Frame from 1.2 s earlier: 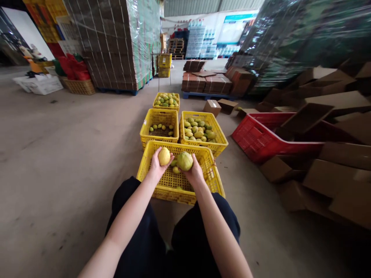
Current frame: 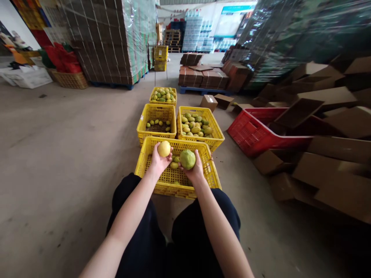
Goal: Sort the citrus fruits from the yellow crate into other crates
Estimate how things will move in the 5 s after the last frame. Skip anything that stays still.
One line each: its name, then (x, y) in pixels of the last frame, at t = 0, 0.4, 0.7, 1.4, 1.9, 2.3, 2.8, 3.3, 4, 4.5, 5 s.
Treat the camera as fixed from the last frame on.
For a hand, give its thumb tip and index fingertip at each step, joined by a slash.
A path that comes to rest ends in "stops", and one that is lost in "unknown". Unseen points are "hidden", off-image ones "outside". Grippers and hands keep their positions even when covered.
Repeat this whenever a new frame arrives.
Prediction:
small yellow lemon: (164, 149) (163, 149) (164, 147) (166, 143) (173, 147) (174, 143) (174, 143) (172, 144) (175, 147) (170, 144) (168, 144)
large green citrus fruit: (187, 160) (187, 160) (184, 157) (193, 151) (191, 149) (191, 147) (190, 146) (186, 147) (189, 149) (186, 150) (182, 149)
left hand: (160, 142)/(168, 145) (158, 144)/(169, 144) (157, 142)/(167, 143) (173, 146)/(165, 138) (180, 151)/(174, 141) (173, 144)/(168, 138) (169, 142)/(167, 139) (168, 141)/(168, 141) (175, 147)/(175, 143) (167, 142)/(166, 144) (170, 144)/(169, 144)
right hand: (195, 148)/(186, 153) (194, 150)/(184, 153) (189, 151)/(183, 153) (187, 152)/(198, 148) (183, 154)/(198, 146) (191, 153)/(197, 147) (196, 151)/(198, 144) (192, 149)/(189, 147) (190, 151)/(191, 150) (187, 152)/(190, 151) (185, 154)/(187, 149)

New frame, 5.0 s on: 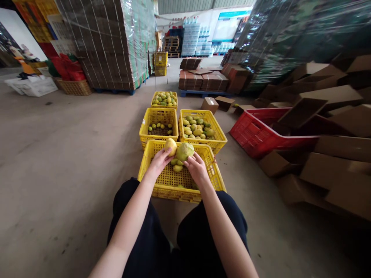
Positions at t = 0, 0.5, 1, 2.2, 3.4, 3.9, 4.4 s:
small yellow lemon: (170, 147) (172, 146) (171, 148) (172, 154) (168, 154) (182, 194) (166, 132)
large green citrus fruit: (185, 152) (186, 151) (185, 152) (188, 158) (190, 158) (203, 163) (212, 164)
left hand: (173, 147)/(171, 147) (170, 147)/(169, 144) (170, 149)/(171, 147) (167, 149)/(171, 151) (167, 145)/(170, 147) (188, 185)/(185, 193) (165, 125)/(169, 133)
right hand: (188, 157)/(190, 152) (192, 156)/(192, 151) (191, 155)/(189, 151) (192, 154)/(186, 156) (195, 152)/(188, 153) (209, 154)/(202, 152) (217, 158)/(214, 156)

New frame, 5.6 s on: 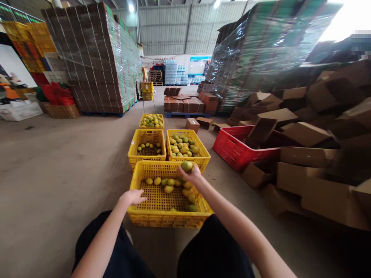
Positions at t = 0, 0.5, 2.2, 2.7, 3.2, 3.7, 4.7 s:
large bumpy yellow citrus fruit: (169, 188) (169, 188) hidden (197, 174) (202, 172) (194, 172) (191, 176)
small green citrus fruit: hidden hidden (161, 195) (161, 195) (160, 191) (159, 188) (169, 172)

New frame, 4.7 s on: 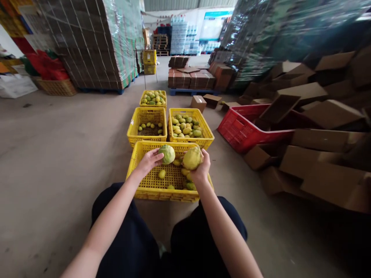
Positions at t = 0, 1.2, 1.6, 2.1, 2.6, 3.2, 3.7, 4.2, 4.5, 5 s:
large bumpy yellow citrus fruit: (192, 158) (182, 160) (177, 159) (169, 157) (163, 159) (165, 155) (164, 155) (165, 154) (167, 152) (168, 158)
small green citrus fruit: (167, 154) (156, 155) (148, 155) (145, 154) (148, 156) (144, 155) (148, 156) (148, 154) (152, 154) (152, 159)
left hand: (163, 154)/(165, 150) (154, 147)/(160, 149) (147, 147)/(153, 150) (141, 150)/(149, 150) (146, 152)/(152, 152) (153, 161)/(143, 148) (155, 162)/(147, 150) (148, 156)/(148, 149) (148, 152)/(149, 151) (155, 153)/(154, 151)
right hand: (201, 149)/(193, 149) (184, 159)/(180, 153) (180, 158)/(172, 155) (173, 152)/(164, 157) (167, 151)/(158, 157) (158, 160)/(167, 149) (159, 160)/(165, 150) (170, 154)/(167, 150) (173, 151)/(169, 149) (164, 156)/(166, 154)

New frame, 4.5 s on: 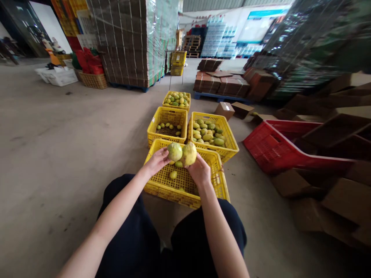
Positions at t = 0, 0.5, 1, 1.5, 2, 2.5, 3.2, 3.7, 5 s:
large bumpy yellow citrus fruit: (189, 154) (188, 160) (199, 166) (205, 167) (200, 167) (201, 168) (200, 170) (204, 164) (201, 167)
small green citrus fruit: (174, 152) (173, 157) (185, 159) (188, 158) (184, 155) (180, 155) (180, 154) (184, 151) (178, 160)
left hand: (170, 150)/(170, 149) (177, 153)/(175, 150) (187, 151)/(188, 154) (190, 150)/(191, 153) (180, 147)/(190, 150) (179, 146)/(184, 147) (175, 148)/(185, 150) (189, 154)/(183, 145) (175, 152)/(183, 149)
right hand: (196, 154)/(191, 152) (185, 158)/(186, 155) (203, 162)/(200, 159) (212, 162)/(205, 162) (207, 162)/(202, 161) (205, 162)/(205, 161) (205, 162)/(196, 162) (197, 164)/(208, 159) (208, 161)/(200, 156)

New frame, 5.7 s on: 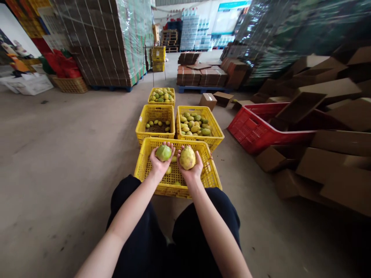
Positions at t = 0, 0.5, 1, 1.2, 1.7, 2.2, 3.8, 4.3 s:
large bumpy yellow citrus fruit: (188, 158) (203, 157) (204, 154) (199, 156) (174, 181) (200, 124) hidden hidden
small green citrus fruit: (163, 153) (165, 179) hidden hidden hidden hidden hidden hidden
oval yellow-green lemon: (169, 171) (169, 171) (169, 171) (169, 171) (169, 171) (169, 171) (187, 158) (212, 150)
left hand: (159, 147)/(163, 143) (169, 171)/(168, 173) (153, 128)/(154, 129) (162, 157)/(163, 161) (156, 171)/(154, 168) (156, 176)/(152, 173) (194, 158)/(188, 157) (188, 155)/(187, 155)
right hand: (194, 151)/(190, 147) (211, 152)/(206, 147) (211, 149)/(207, 145) (205, 151)/(200, 147) (175, 173)/(175, 175) (209, 126)/(203, 125) (226, 147)/(228, 146) (217, 140)/(216, 142)

